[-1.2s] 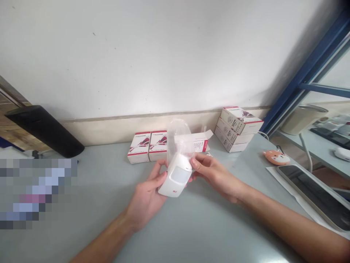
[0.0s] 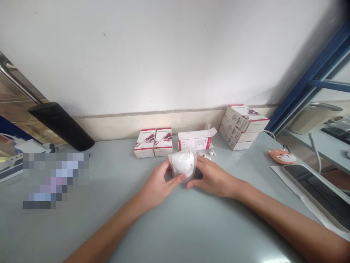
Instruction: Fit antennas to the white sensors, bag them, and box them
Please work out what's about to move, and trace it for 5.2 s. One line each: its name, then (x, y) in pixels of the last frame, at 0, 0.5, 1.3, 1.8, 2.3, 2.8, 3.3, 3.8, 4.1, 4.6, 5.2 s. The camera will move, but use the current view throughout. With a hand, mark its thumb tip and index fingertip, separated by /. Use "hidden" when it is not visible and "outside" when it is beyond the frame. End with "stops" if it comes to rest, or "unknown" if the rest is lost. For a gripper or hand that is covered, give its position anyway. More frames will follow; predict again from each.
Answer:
white motion sensor: (182, 166) (172, 155) (173, 158) (185, 165) (181, 162) (183, 161) (178, 160) (193, 142) (250, 111) (202, 134) (183, 161)
clear plastic bag: (183, 162) (170, 152) (171, 156) (187, 165) (182, 162) (184, 161) (178, 158) (194, 138) (256, 106) (202, 129) (183, 159)
red and white detector box: (195, 141) (195, 141) (195, 141) (195, 141) (195, 141) (195, 141) (195, 141) (195, 141) (195, 136) (180, 165) (183, 169)
left hand: (186, 174)/(183, 163) (168, 151)/(173, 145) (169, 152)/(173, 144) (175, 171)/(181, 155) (173, 164)/(176, 153) (165, 156)/(178, 151) (164, 149)/(171, 165) (181, 114)/(190, 127) (215, 133)/(207, 125) (190, 161)/(178, 136) (182, 175)/(168, 144)
right hand: (185, 185)/(181, 171) (192, 160)/(188, 154) (190, 159)/(189, 158) (196, 156)/(201, 160) (200, 152)/(199, 155) (201, 153)/(200, 155) (196, 167)/(197, 168) (192, 168)/(195, 134) (230, 130)/(257, 111) (205, 159)/(202, 139) (204, 161)/(192, 154)

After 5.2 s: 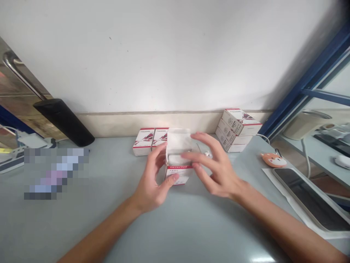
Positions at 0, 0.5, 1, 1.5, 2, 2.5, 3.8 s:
red and white detector box: (179, 169) (179, 167) (180, 167) (178, 169) (176, 164) (186, 170) (185, 172)
white mounting bracket: (203, 158) (201, 158) (176, 164) (170, 160) (172, 152) (187, 167) hidden
left hand: (176, 173)/(165, 144) (174, 171)/(159, 160) (177, 179)/(166, 167) (176, 175)/(172, 161) (170, 170)/(176, 156) (180, 180)/(199, 172) (181, 178)/(181, 158)
right hand: (198, 161)/(186, 154) (200, 156)/(195, 158) (189, 163)/(170, 154) (180, 156)/(164, 150) (209, 153)/(206, 152) (213, 166)/(192, 157) (196, 164)/(194, 158)

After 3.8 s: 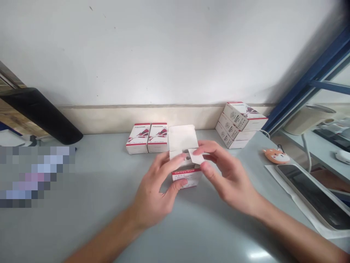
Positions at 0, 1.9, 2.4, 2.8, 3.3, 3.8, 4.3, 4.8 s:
red and white detector box: (185, 172) (137, 130) (135, 128) (138, 128) stops
red and white detector box: (244, 115) (244, 115) (244, 115) (244, 115) (240, 113) (186, 168) (187, 167) (189, 165)
left hand: (181, 178)/(181, 157) (120, 137)/(124, 132) (125, 136)/(130, 130) (130, 138)/(131, 132) (159, 162)/(150, 141) (180, 176)/(178, 147) (171, 172)/(184, 153) (176, 176)/(184, 160)
right hand: (199, 164)/(196, 156) (139, 148)/(132, 137) (132, 141)/(126, 132) (212, 117)/(212, 105) (234, 124)/(243, 109) (191, 184)/(190, 158) (214, 143)/(217, 170) (210, 144)/(208, 162)

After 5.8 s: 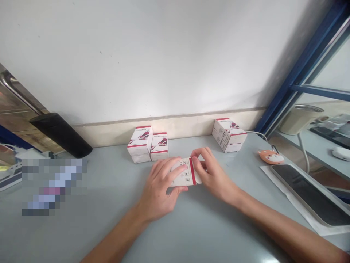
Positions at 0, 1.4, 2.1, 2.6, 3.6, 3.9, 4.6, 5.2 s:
red and white detector box: (185, 172) (176, 174) (172, 171) (174, 171) (176, 167) (177, 168) (174, 161) (174, 161)
white motion sensor: hidden hidden hidden (180, 166) (192, 153) (207, 150) (183, 176) (170, 182)
clear plastic bag: hidden hidden hidden (181, 165) (195, 152) (210, 147) (211, 142) (197, 134)
left hand: (182, 181)/(187, 169) (177, 177)/(176, 160) (168, 180)/(176, 168) (169, 180)/(176, 154) (177, 176)/(178, 155) (180, 175)/(181, 160) (169, 171)/(182, 167) (162, 172)/(181, 170)
right hand: (194, 159)/(193, 162) (185, 181)/(189, 154) (201, 168)/(185, 166) (200, 182)/(192, 191) (209, 146)/(204, 146) (221, 131)/(218, 137) (227, 126)/(225, 130) (209, 138)/(210, 141)

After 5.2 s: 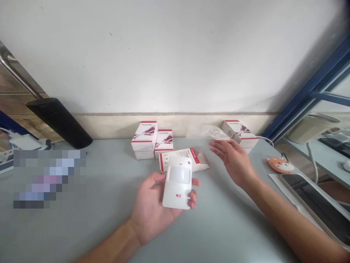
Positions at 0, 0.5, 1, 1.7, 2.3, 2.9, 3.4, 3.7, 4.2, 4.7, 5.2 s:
white motion sensor: (178, 183) (182, 191) (186, 190) (188, 196) (191, 198) (192, 200) (190, 202) (190, 200) (186, 193) (184, 190) (180, 189)
clear plastic bag: (207, 133) (214, 147) stops
left hand: (169, 172)/(189, 171) (173, 184)/(194, 183) (178, 185)/(197, 178) (179, 188)/(199, 188) (183, 188)/(201, 195) (183, 192)/(204, 189) (186, 184)/(200, 195) (182, 192)/(201, 190) (178, 183)/(196, 184) (177, 178)/(195, 183) (173, 177)/(193, 182)
right hand: (220, 139)/(220, 142) (213, 149)/(224, 129) (198, 162)/(193, 174) (220, 144)/(216, 150) (272, 118)/(267, 122) (267, 116)/(261, 123) (255, 124)/(260, 125) (249, 128)/(254, 128) (230, 139)/(233, 141) (214, 153)/(216, 155) (202, 167)/(200, 169)

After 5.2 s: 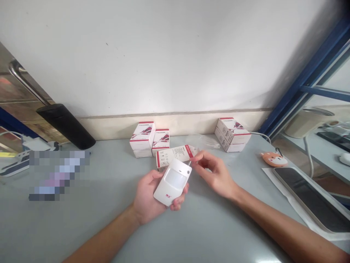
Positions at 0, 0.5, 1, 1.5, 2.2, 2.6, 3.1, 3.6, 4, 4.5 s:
white motion sensor: (173, 183) (171, 177) (169, 175) (171, 176) (176, 180) (174, 179) (181, 173) (187, 170) (187, 170) (187, 174)
clear plastic bag: (203, 143) (202, 143) (201, 140) (193, 146) (195, 152) (192, 156) (191, 152) (189, 160) (189, 167) (187, 171)
left hand: (167, 172)/(185, 176) (166, 167)/(182, 173) (164, 165)/(180, 171) (166, 165)/(184, 164) (172, 167)/(180, 156) (170, 165)/(179, 162) (174, 167)/(179, 161) (185, 180)/(188, 168) (188, 186)/(186, 161) (190, 188)/(187, 168)
right hand: (194, 162)/(193, 164) (218, 143)/(215, 143) (222, 135)/(219, 135) (217, 143)/(213, 143) (216, 144)/(212, 145) (212, 146)/(219, 135) (190, 170)/(186, 170) (193, 184)/(190, 176) (193, 184)/(191, 179) (192, 190)/(186, 181)

